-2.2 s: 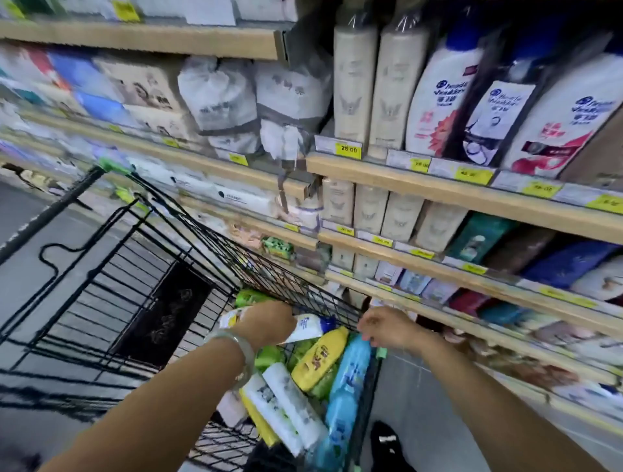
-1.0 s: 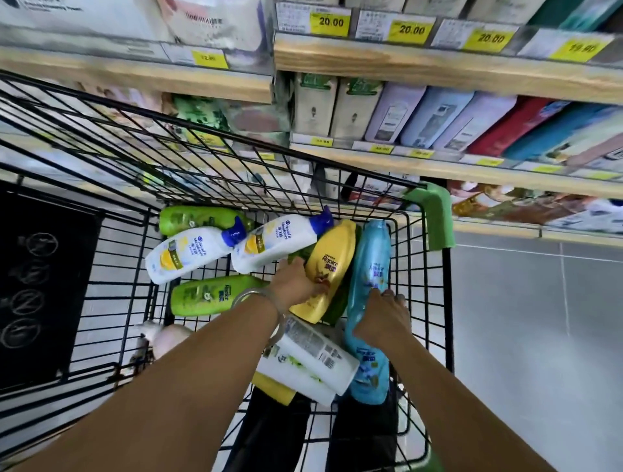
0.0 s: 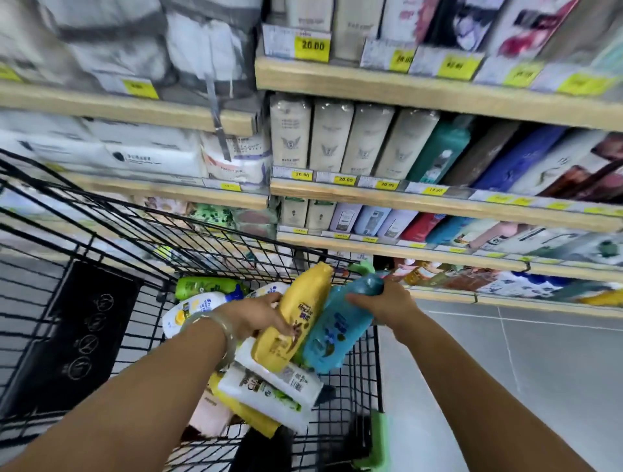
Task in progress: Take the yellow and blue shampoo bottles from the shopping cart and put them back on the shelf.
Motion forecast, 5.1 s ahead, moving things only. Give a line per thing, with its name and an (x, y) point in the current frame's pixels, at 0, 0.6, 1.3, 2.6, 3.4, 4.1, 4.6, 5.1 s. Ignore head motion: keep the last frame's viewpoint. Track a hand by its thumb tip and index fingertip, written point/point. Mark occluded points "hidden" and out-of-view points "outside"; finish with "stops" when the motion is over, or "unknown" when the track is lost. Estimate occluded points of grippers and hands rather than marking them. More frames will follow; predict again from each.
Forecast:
yellow shampoo bottle: (295, 316) (553, 261) outside hidden outside outside outside outside
blue shampoo bottle: (340, 324) (607, 296) outside outside outside outside outside outside
left hand: (297, 339)/(285, 297) (567, 317)/(526, 240) outside unknown
right hand: (346, 296)/(362, 289) outside unknown

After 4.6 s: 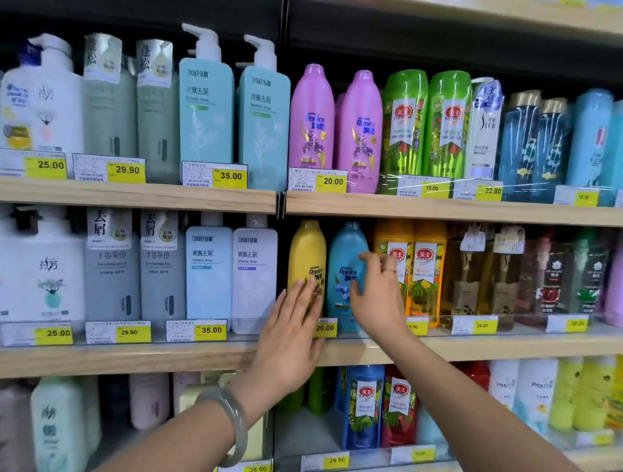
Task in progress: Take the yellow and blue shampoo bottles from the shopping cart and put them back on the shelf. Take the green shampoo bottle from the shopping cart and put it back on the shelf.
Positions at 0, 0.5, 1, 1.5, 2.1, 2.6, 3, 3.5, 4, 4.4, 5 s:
blue shampoo bottle: (348, 275) (347, 271) (346, 271) (344, 266) (340, 262) (337, 260) (336, 260) (334, 274) (334, 274) (334, 274) hidden
left hand: (322, 339)/(316, 295) (327, 330)/(309, 290) (327, 328)/(312, 297) (331, 324)/(306, 293) (332, 324)/(311, 283) (334, 325)/(312, 283) (336, 325)/(315, 288) (289, 321)/(283, 302) outside outside outside
right hand: (353, 280)/(361, 253) (343, 312)/(346, 294) (329, 311)/(335, 300) (333, 299)/(336, 304) (329, 293)/(330, 298) (326, 286)/(327, 290) (325, 291)/(328, 292) (308, 304)/(305, 303) (78, 464)/outside outside outside

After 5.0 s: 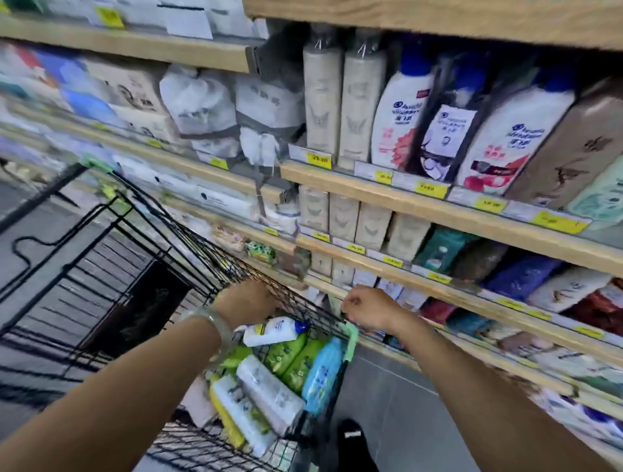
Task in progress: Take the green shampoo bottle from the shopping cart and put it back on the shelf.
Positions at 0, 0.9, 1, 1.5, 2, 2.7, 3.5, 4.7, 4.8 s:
yellow shampoo bottle: (227, 418) (227, 418) (227, 418) (227, 418) (227, 418) (224, 415) (209, 398) (277, 397) (324, 436)
blue shampoo bottle: (322, 376) (322, 376) (322, 376) (324, 362) (315, 359) (275, 359) (280, 376) (336, 465) outside
left hand: (276, 298)/(265, 303) (241, 355)/(237, 360) (251, 356)/(248, 362) (249, 350)/(251, 353) (222, 360)/(220, 365) (214, 379)/(213, 385) (195, 382)/(211, 375) (275, 336)/(290, 338) (313, 360)/(335, 359)
right hand: (345, 302)/(350, 315) (285, 378)/(290, 379) (291, 380)/(309, 376) (302, 375)/(337, 376) (301, 387)/(324, 372) (270, 383)/(294, 358) (268, 396)/(297, 376) (295, 464)/(371, 443) outside

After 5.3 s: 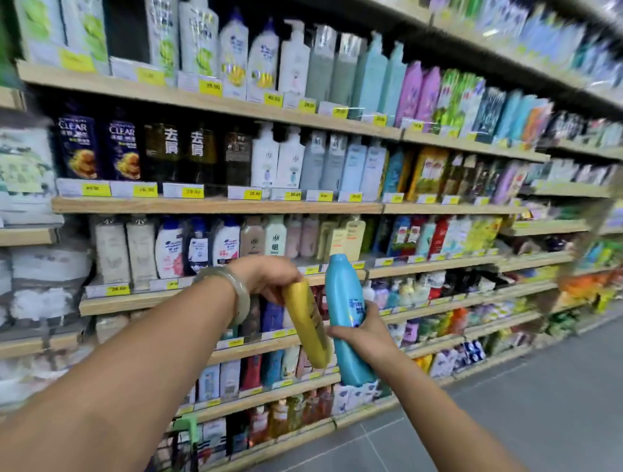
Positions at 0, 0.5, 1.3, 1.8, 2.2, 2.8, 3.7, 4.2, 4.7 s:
yellow shampoo bottle: (307, 322) (361, 267) (395, 225) (417, 205) (413, 190) (403, 174) (402, 170) (397, 169) (395, 168)
blue shampoo bottle: (348, 319) (389, 276) (420, 235) (432, 220) (432, 211) (421, 185) (411, 171) (403, 172) (398, 171)
left hand: (303, 278)/(301, 291) (370, 216)/(351, 226) (397, 181)/(386, 194) (434, 175)/(415, 175) (424, 184)/(405, 175) (415, 175)/(399, 158) (408, 176)/(397, 158) (400, 177)/(392, 160) (392, 178)/(393, 156)
right hand: (328, 326)/(354, 305) (371, 278)/(393, 263) (414, 226)/(411, 230) (438, 208)/(430, 215) (443, 200)/(426, 203) (420, 185)/(428, 177) (411, 174)/(424, 162) (402, 177)/(422, 165) (397, 180)/(419, 162)

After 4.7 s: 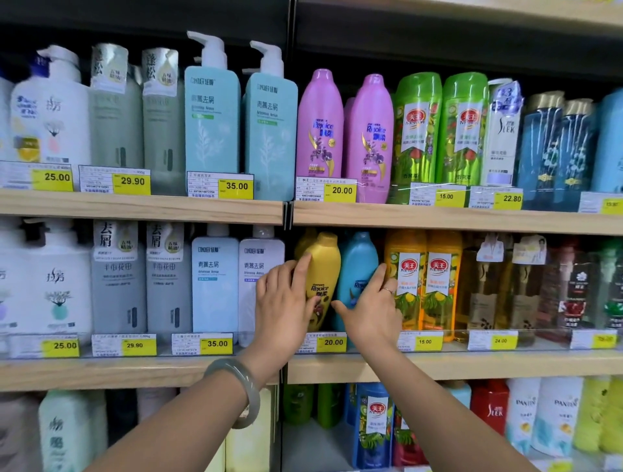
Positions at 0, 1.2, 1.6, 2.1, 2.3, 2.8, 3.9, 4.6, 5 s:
yellow shampoo bottle: (321, 277) (306, 277) (305, 276) (303, 283) stops
left hand: (315, 298)/(302, 254) (323, 336)/(308, 304) (325, 337)/(309, 310) (292, 344)/(288, 315) (231, 371)/(230, 339) outside outside outside outside
right hand: (335, 300)/(385, 261) (342, 322)/(353, 313) (340, 323)/(350, 319) (318, 338)/(323, 327) (278, 368)/(281, 357) outside outside outside outside

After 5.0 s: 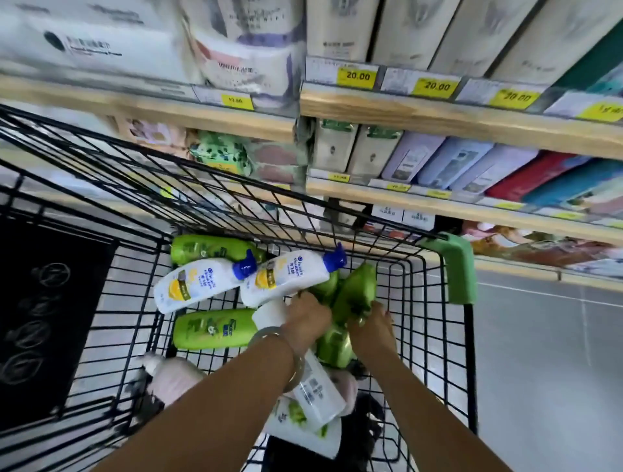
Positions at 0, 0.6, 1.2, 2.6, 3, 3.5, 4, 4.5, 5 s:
green shampoo bottle: (324, 289) (326, 300) (327, 324) hidden hidden hidden hidden hidden hidden
green shampoo bottle: (349, 311) (356, 319) (366, 341) hidden hidden hidden hidden hidden hidden
left hand: (320, 304)/(309, 298) (324, 316)/(301, 296) (338, 342)/(316, 311) unknown
right hand: (351, 321)/(370, 306) (346, 326)/(369, 319) (355, 351)/(382, 337) unknown

